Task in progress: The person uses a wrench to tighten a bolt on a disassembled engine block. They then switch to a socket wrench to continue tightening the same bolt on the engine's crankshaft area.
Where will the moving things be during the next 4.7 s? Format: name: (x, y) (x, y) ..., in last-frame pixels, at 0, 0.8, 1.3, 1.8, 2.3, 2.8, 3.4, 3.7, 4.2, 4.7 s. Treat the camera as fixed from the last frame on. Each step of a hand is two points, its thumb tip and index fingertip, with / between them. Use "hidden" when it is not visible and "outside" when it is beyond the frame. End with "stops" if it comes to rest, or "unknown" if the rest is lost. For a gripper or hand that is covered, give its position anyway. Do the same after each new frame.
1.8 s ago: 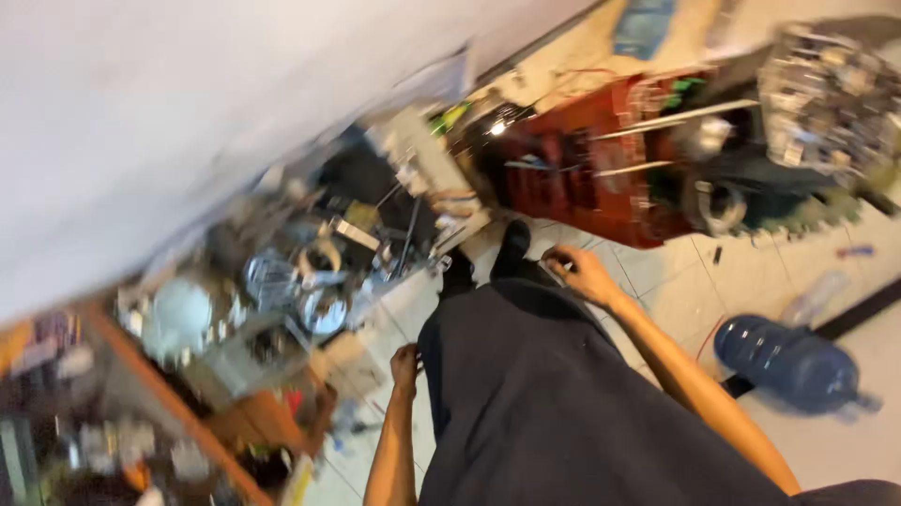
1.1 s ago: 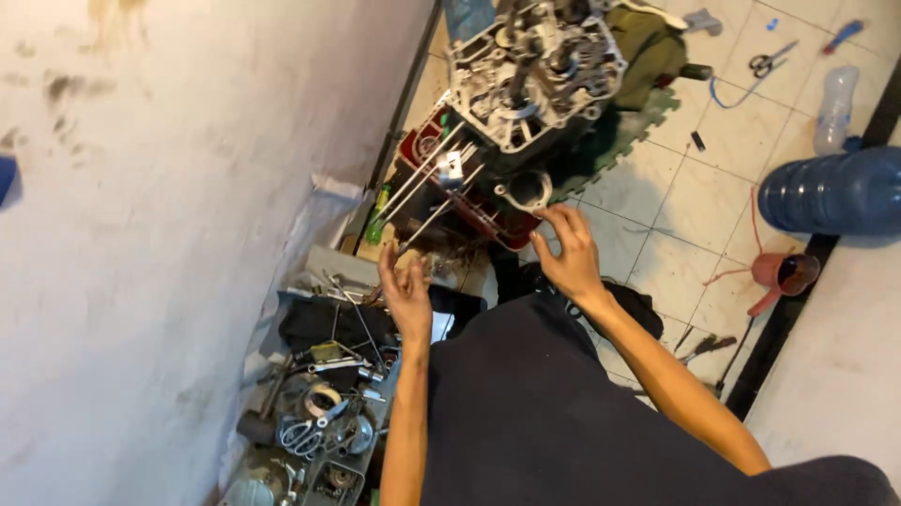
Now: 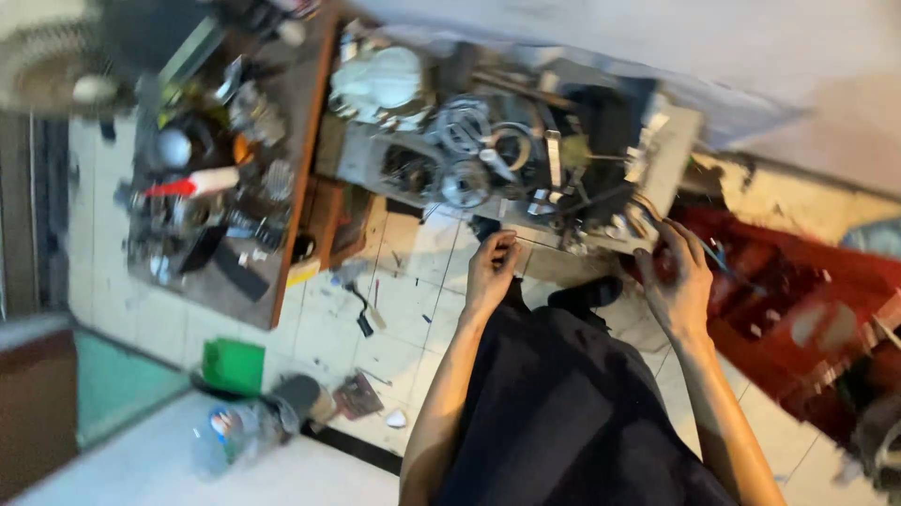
small steel combination wrench: hidden hidden hidden (518, 259) (453, 320) (528, 306) (684, 358) (757, 364) (728, 385) (772, 363)
long steel socket-end wrench: hidden hidden hidden hidden (585, 211) (592, 301) (704, 366) (783, 373) (805, 437) (764, 405)
left hand: (517, 245)/(511, 232) (475, 295)/(474, 285) (486, 285)/(486, 279) (517, 252)/(532, 252) (462, 315)/(474, 321) (546, 304)/(541, 292) (698, 363)/(693, 351) (776, 373)/(769, 366) (760, 375)/(739, 384) (774, 377)/(746, 378)
right hand: (639, 250)/(658, 221) (595, 188)/(616, 169) (579, 187)/(585, 181) (542, 259)/(537, 253) (578, 196)/(587, 187) (596, 303)/(601, 286) (709, 358)/(704, 360) (792, 383)/(776, 362) (850, 404)/(822, 389) (776, 406)/(767, 396)

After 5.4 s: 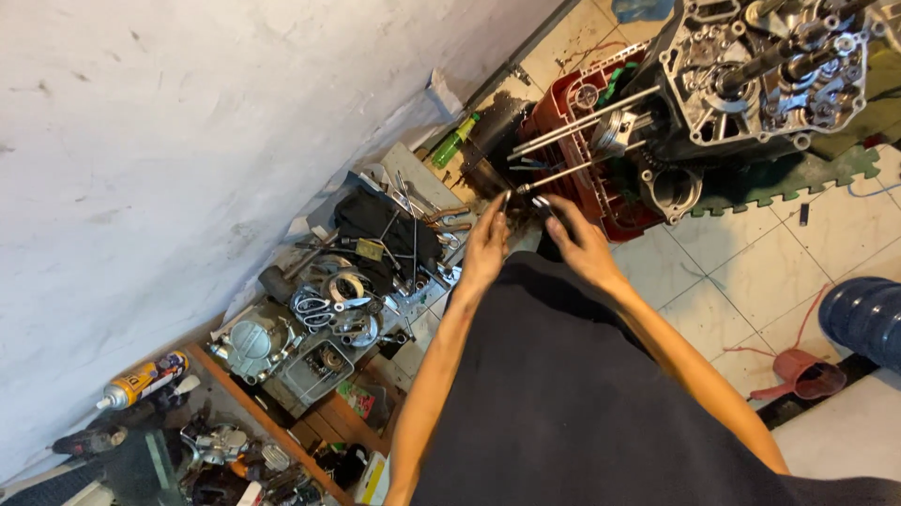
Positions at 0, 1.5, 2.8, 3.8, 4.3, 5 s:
small steel combination wrench: (504, 208) (511, 215) (518, 212) (515, 217) (518, 214) (515, 226)
long steel socket-end wrench: (545, 208) (538, 205) (530, 205) (524, 209) (529, 206) (525, 187)
left hand: (504, 216)/(505, 195) (519, 220)/(518, 207) (520, 232)/(512, 197) (514, 229)/(513, 194) (521, 226)/(519, 193) (503, 177)/(522, 179)
right hand: (546, 227)/(548, 211) (538, 216)/(538, 192) (530, 218)/(532, 191) (541, 225)/(542, 191) (548, 223)/(548, 185) (521, 201)/(526, 206)

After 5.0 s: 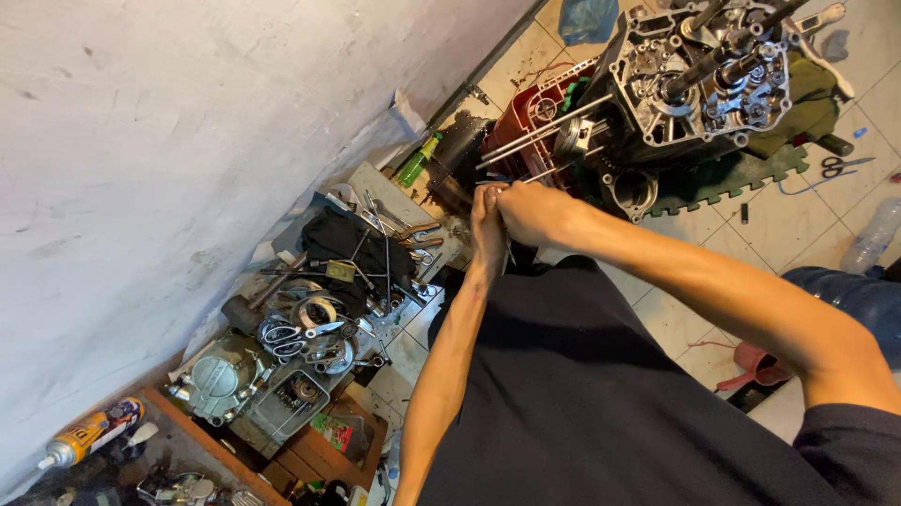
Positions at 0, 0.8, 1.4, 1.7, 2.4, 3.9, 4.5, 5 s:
small steel combination wrench: (505, 236) (500, 228) (506, 241) (507, 242) (511, 245) (507, 233) (490, 213) (490, 210)
long steel socket-end wrench: (512, 197) (525, 209) (507, 166) (498, 157) (538, 219) (520, 228) (541, 224) (536, 216)
right hand: (510, 211)/(515, 216) (534, 221)/(541, 215) (495, 139)/(514, 136) (471, 104)/(489, 98) (559, 252)/(566, 242) (530, 249)/(521, 234) (548, 250)/(544, 244) (539, 245)/(535, 226)

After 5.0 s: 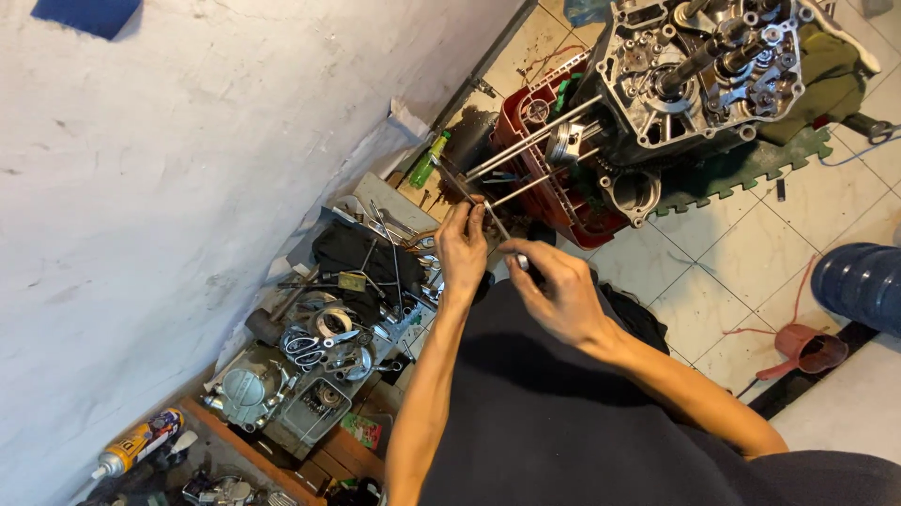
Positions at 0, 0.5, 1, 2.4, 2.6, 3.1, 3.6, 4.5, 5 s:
small steel combination wrench: (470, 222) (464, 218) (493, 229) (504, 232) (503, 233) (508, 251) (509, 255) (509, 265) (476, 227)
long steel socket-end wrench: (505, 235) (530, 230) (534, 221) (517, 252) (515, 253) (590, 198) (509, 172) (534, 303) (508, 219)
left hand: (481, 204)/(481, 200) (483, 208)/(481, 198) (487, 227)/(490, 200) (509, 221)/(509, 202) (511, 224)/(515, 216) (503, 223)/(505, 201) (504, 223)/(504, 201) (502, 224)/(509, 222) (490, 216)/(491, 218)
right hand: (510, 264)/(505, 244) (553, 254)/(546, 232) (533, 209)/(530, 228) (514, 266)/(507, 249) (510, 258)/(509, 238) (579, 195)/(570, 205) (508, 134)/(512, 150) (519, 302)/(523, 307) (503, 221)/(491, 201)

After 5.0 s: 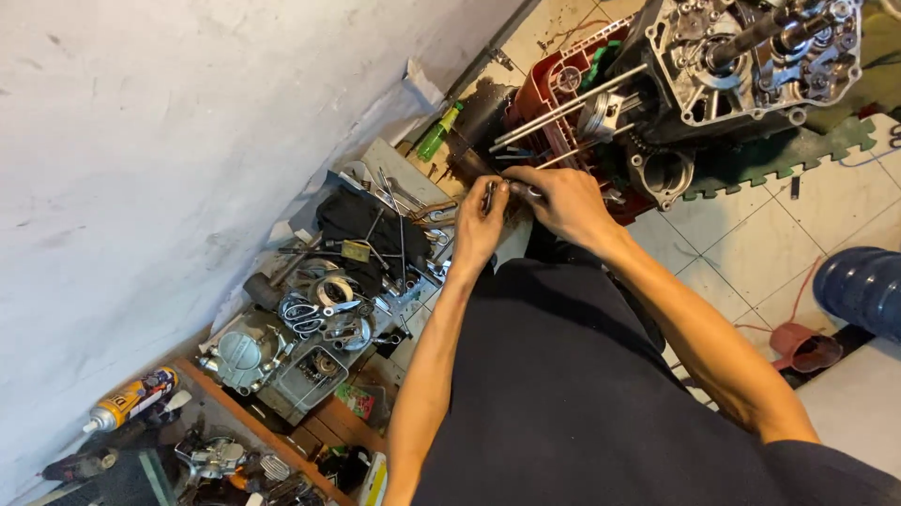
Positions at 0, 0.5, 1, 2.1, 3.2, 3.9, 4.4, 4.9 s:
long steel socket-end wrench: (525, 190) (532, 184) (536, 215) (535, 206) (537, 194) stops
right hand: (520, 192)/(509, 170) (517, 193)/(514, 176) (521, 213)/(519, 198) (520, 204)/(516, 175) (521, 195)/(514, 172) (524, 190)/(520, 172) stops

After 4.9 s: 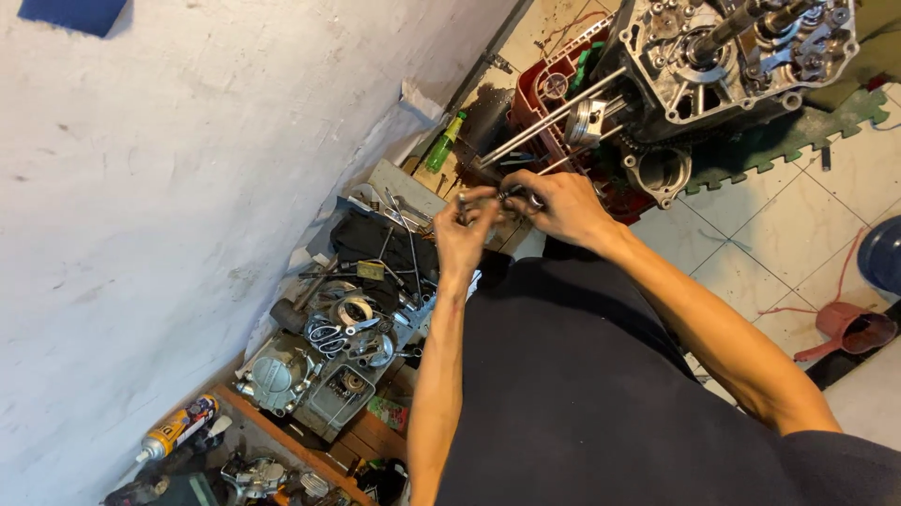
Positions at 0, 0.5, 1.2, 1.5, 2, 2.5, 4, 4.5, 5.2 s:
small steel combination wrench: (462, 211) (464, 210) (462, 208) (464, 204) (469, 214) (479, 212) (471, 211) (479, 218) (475, 209)
right hand: (512, 203)/(508, 183) (513, 201)/(507, 182) (514, 204)/(508, 186) (513, 204)/(508, 185) (513, 199)/(508, 187) (512, 199)/(505, 187) (510, 183)/(516, 193) (506, 190)/(508, 198) (509, 201)/(504, 188)

